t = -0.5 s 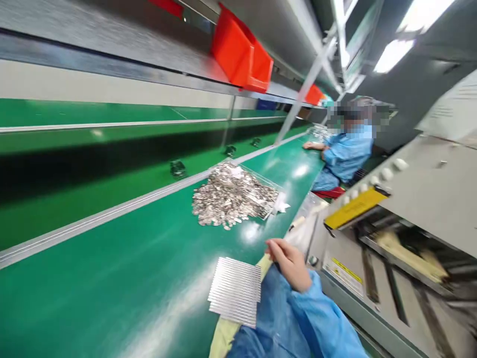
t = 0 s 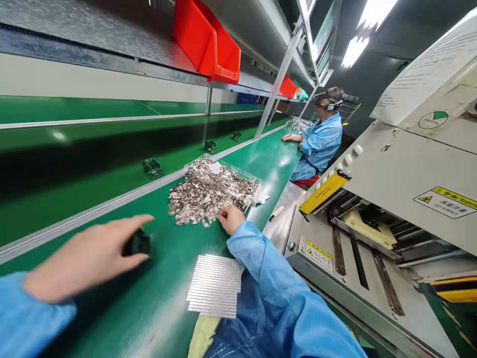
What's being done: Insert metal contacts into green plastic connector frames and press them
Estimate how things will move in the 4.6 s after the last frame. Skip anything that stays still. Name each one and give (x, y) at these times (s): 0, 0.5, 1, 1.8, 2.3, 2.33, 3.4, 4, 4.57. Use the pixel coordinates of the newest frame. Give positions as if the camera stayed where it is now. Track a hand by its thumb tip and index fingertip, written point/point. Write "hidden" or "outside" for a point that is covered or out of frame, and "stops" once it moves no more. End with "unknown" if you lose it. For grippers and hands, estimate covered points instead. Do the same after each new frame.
green plastic connector frame: (137, 244) (169, 264) (204, 286) (207, 301) (218, 311) (220, 310) (229, 258) (229, 258) (242, 274)
sheet of small silver-white stickers: (215, 285) (215, 285) (215, 285) (215, 285) (215, 285) (215, 285) (220, 294) (214, 297) (212, 288)
small metal contact: (218, 216) (238, 244) (219, 294) hidden hidden hidden hidden hidden hidden
right hand: (217, 219)/(217, 219) (239, 240)/(237, 240) (221, 295)/(221, 301) (214, 301)/(219, 299) (220, 314)/(234, 307) (221, 315)/(235, 308) (238, 292)/(231, 302) (228, 299)/(225, 315) (258, 290)/(256, 286)

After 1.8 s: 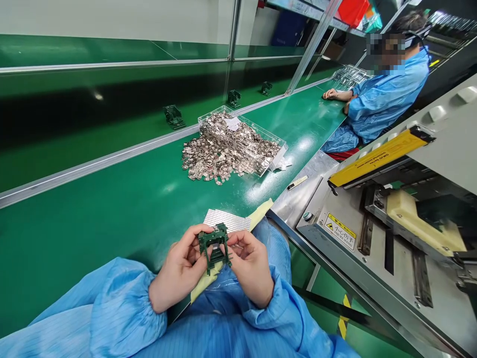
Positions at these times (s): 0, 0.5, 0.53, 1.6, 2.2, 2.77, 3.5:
green plastic connector frame: (215, 247) (224, 257) (226, 257) (241, 216) (241, 216) (253, 231) (259, 247)
sheet of small silver-white stickers: (227, 225) (227, 225) (227, 225) (229, 243) (224, 244) (220, 238) (220, 238)
left hand: (212, 249)/(211, 234) (223, 259)/(221, 242) (224, 260)/(222, 243) (240, 221)/(238, 205) (241, 221)/(238, 205) (251, 236)/(249, 218) (253, 251)/(255, 232)
right hand: (221, 249)/(226, 247) (225, 260)/(240, 257) (226, 261)/(241, 259) (246, 246)/(239, 252) (237, 249)/(233, 259) (267, 249)/(265, 246) (269, 255)/(272, 256)

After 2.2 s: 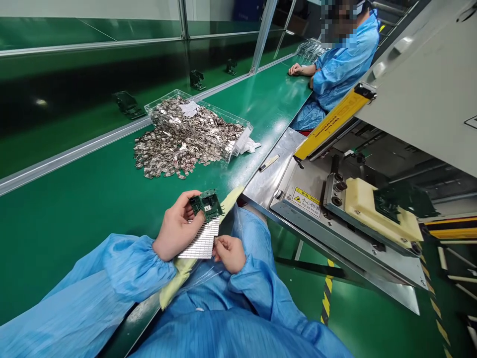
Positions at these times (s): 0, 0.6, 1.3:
green plastic connector frame: (206, 206) (214, 220) (222, 235)
sheet of small silver-white stickers: (200, 238) (180, 234) (180, 234)
left hand: (206, 211)/(202, 196) (213, 225)/(211, 207) (217, 240)/(218, 220)
right hand: (211, 240)/(210, 251) (230, 234)/(228, 232) (230, 240)/(237, 240)

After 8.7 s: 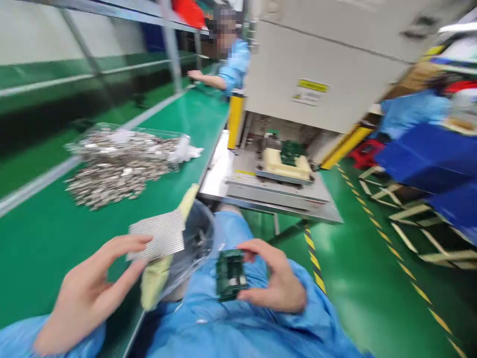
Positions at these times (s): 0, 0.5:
sheet of small silver-white stickers: (158, 236) (145, 241)
left hand: (139, 259)/(141, 249) (148, 267)/(163, 249)
right hand: (225, 313)/(225, 255) (250, 286)/(250, 249)

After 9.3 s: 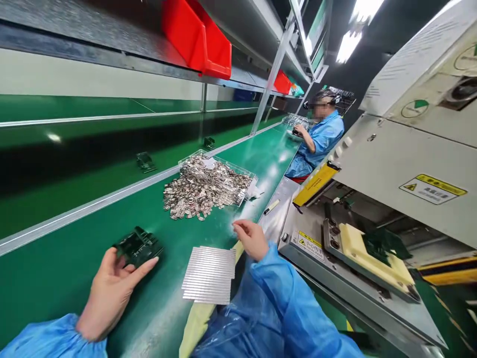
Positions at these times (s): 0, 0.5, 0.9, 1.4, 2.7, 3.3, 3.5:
green plastic connector frame: (139, 248) (145, 245) (184, 230) (223, 262) hidden hidden (236, 239)
sheet of small silver-white stickers: (209, 274) (209, 274) (209, 274) (209, 274) hidden hidden (227, 280)
small metal contact: hidden hidden (217, 205) (240, 272) hidden hidden hidden
left hand: (156, 255)/(137, 246) (160, 252)/(141, 247) (197, 240)/(180, 230) (225, 277)/(218, 251) unknown
right hand: (236, 224)/(233, 228) (220, 208)/(219, 207) (219, 206)/(219, 206) (243, 275)/(242, 279) unknown

